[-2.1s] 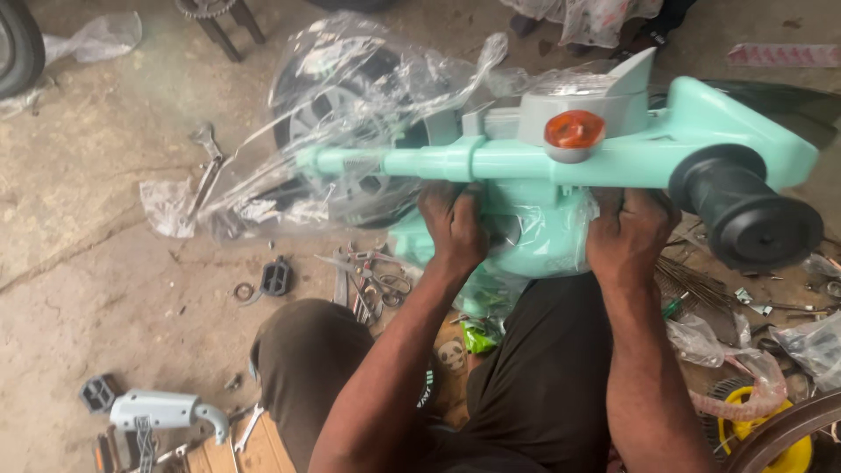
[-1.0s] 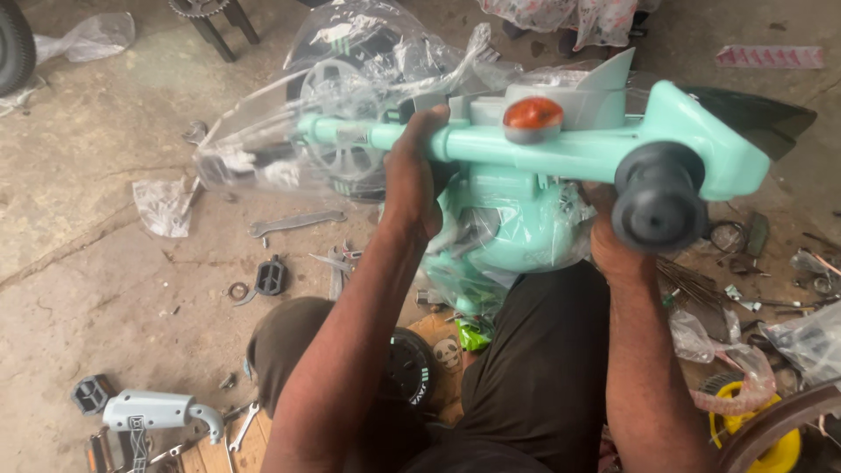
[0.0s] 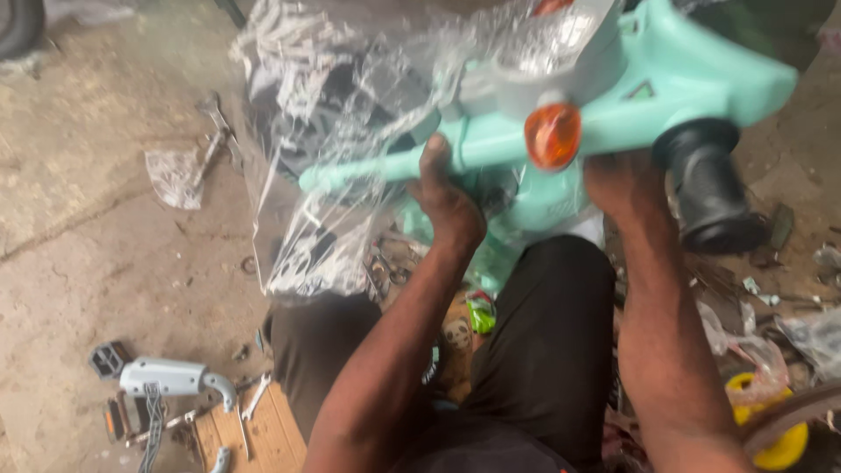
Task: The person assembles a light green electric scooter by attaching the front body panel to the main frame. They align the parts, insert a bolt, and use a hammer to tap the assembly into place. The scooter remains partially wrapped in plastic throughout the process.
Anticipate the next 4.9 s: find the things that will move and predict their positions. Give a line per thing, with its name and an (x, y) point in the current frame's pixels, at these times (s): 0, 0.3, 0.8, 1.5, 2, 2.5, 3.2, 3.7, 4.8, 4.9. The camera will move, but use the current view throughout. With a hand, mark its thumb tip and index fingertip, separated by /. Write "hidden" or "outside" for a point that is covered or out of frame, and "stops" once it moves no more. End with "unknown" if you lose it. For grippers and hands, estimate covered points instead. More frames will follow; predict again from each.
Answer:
mint green toy scooter in plastic wrap: (513, 158) (538, 150) (548, 155) (573, 149) (559, 144) (557, 142) (543, 141) (559, 144) (553, 147) (550, 143)
left hand: (432, 141)/(437, 137) (459, 141)/(458, 135) (471, 132)/(476, 128) (503, 128)/(503, 128) (486, 123)/(486, 119) (502, 121)/(504, 126) (479, 119)/(482, 107) (484, 144)/(507, 136) (472, 144)/(493, 148) (468, 145)/(488, 145)
right hand: (600, 144)/(602, 133) (615, 125)/(610, 109) (626, 148)/(621, 135) (659, 121)/(647, 112) (642, 129)/(631, 119) (631, 93)/(616, 99) (626, 102)/(613, 105) (632, 113)/(625, 102) (623, 102)/(611, 88) (624, 103)/(615, 90)

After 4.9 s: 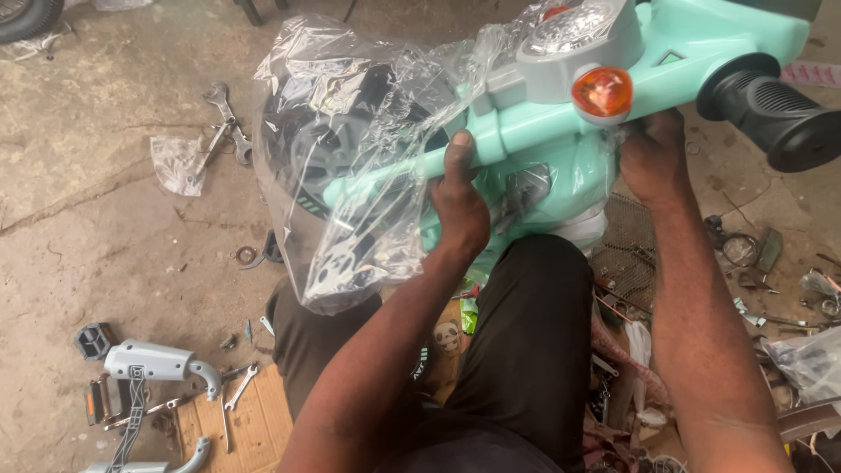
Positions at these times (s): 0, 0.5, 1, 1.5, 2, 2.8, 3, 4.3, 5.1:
mint green toy scooter in plastic wrap: (539, 145) (529, 145) (475, 148) (461, 141) (449, 131) (454, 135) (454, 134) (465, 120) (462, 120)
wooden-handled hammer: hidden hidden hidden hidden (411, 285) (591, 218) (533, 190) (449, 290) (457, 367)
left hand: (459, 141)/(480, 144) (451, 143)/(470, 143) (388, 124)/(411, 108) (382, 121)/(408, 107) (358, 115)/(387, 107) (367, 119)/(394, 108) (369, 120)/(396, 111) (376, 109)/(403, 104) (376, 104)/(399, 102)
right hand: (611, 110)/(603, 98) (602, 107)/(592, 93) (446, 277)/(441, 268) (431, 283)/(428, 249) (393, 303)/(414, 274) (565, 265)/(598, 200) (513, 248)/(548, 181) (437, 335)/(460, 292) (523, 146)/(545, 128)

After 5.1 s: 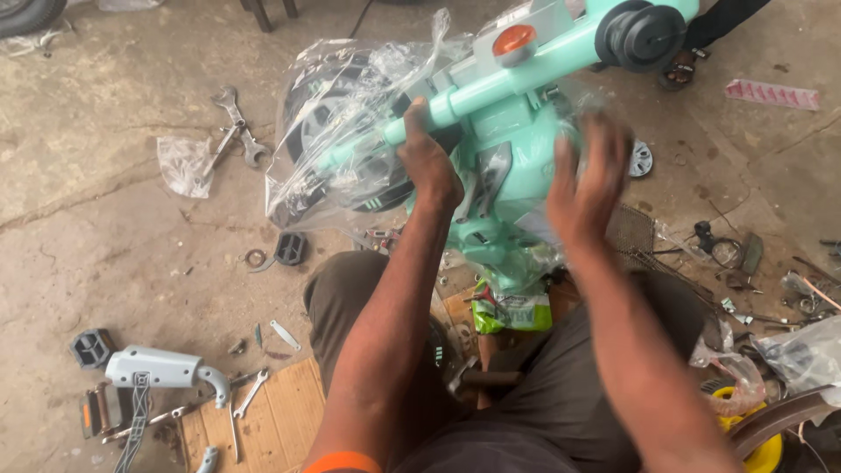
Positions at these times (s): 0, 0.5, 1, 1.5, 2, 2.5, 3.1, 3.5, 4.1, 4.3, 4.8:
mint green toy scooter in plastic wrap: (497, 121) (515, 117) (516, 122) (495, 119) (465, 135) (466, 123) (471, 118) (469, 118) (465, 121) (458, 118) (457, 121)
wooden-handled hammer: (484, 378) (484, 378) (484, 378) (484, 378) (484, 378) (473, 337) (568, 133) (574, 118) (577, 105) (557, 123) (749, 63)
left hand: (416, 104)/(435, 103) (447, 94)/(466, 107) (439, 100)/(466, 111) (411, 105)/(439, 108) (375, 116)/(398, 111) (377, 107)/(400, 100) (382, 106)/(406, 99) (381, 112)/(405, 102) (382, 115)/(402, 107) (377, 115)/(400, 105) (375, 117)/(397, 105)
right hand: (562, 143)/(581, 127) (575, 92)/(571, 77) (570, 84)/(565, 84) (552, 86)/(546, 77) (456, 266)/(456, 270) (492, 361)/(481, 342) (565, 134)/(565, 103) (574, 111)/(558, 104) (564, 114)/(557, 98) (552, 125)/(543, 111) (835, 28)/(798, 37)

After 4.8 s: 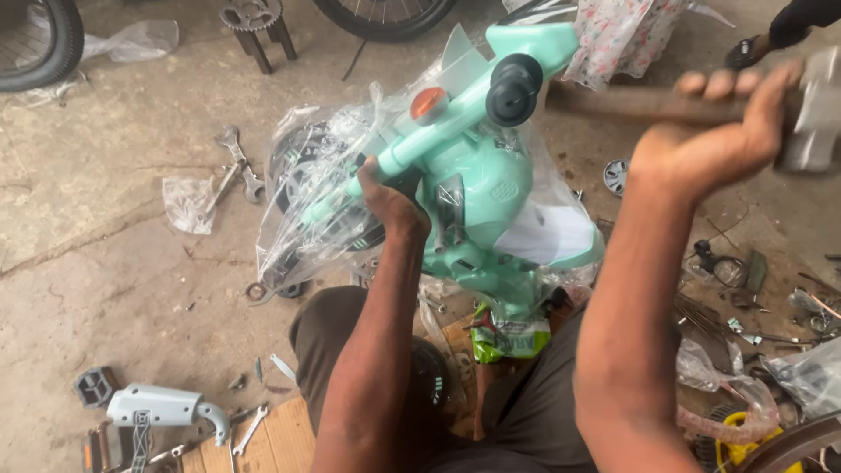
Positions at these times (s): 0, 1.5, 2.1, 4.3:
mint green toy scooter in plastic wrap: (447, 160) (444, 158) (481, 158) hidden
wooden-handled hammer: (716, 109) (430, 369) (462, 377) (462, 377)
left hand: (367, 160)/(389, 147) (366, 164)/(387, 153) (395, 141)/(426, 146) unknown
right hand: (797, 73)/(764, 80) (425, 380)/(422, 367) (503, 155)/(531, 111) unknown

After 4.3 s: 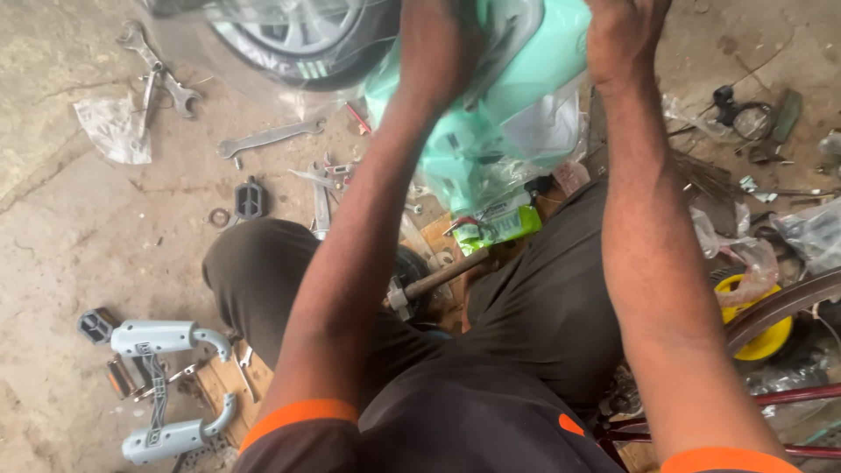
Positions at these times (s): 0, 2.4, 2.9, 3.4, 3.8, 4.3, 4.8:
mint green toy scooter in plastic wrap: hidden hidden hidden (480, 53) (481, 20) (488, 22) (490, 58)
strip of clear plastic: (415, 239) hidden (371, 207) (347, 203) stops

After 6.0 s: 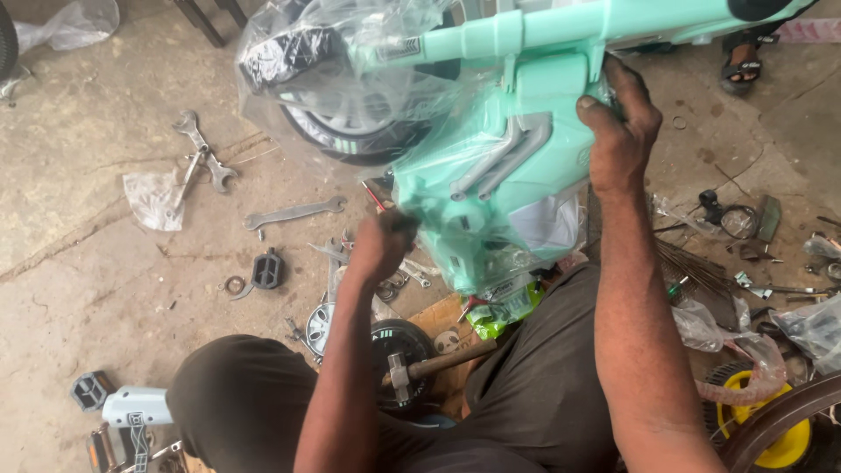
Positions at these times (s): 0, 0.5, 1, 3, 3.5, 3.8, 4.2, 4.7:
mint green toy scooter in plastic wrap: (513, 105) (520, 106) (527, 123) (508, 185) (515, 169) (516, 169) (529, 136) (533, 127)
left hand: (412, 224)/(411, 231) (478, 133)/(470, 127) (486, 145)/(478, 146) (404, 243)/(406, 252) (418, 273)/(419, 270) (419, 283)/(418, 282) (432, 280)/(425, 282) (376, 215)/(372, 219)
right hand: (586, 108)/(599, 52) (581, 126)/(591, 70) (581, 137)/(596, 92) (637, 116)/(631, 129) (640, 133)/(635, 122) (638, 140)/(630, 131) (621, 136)/(636, 93) (624, 133)/(631, 94)

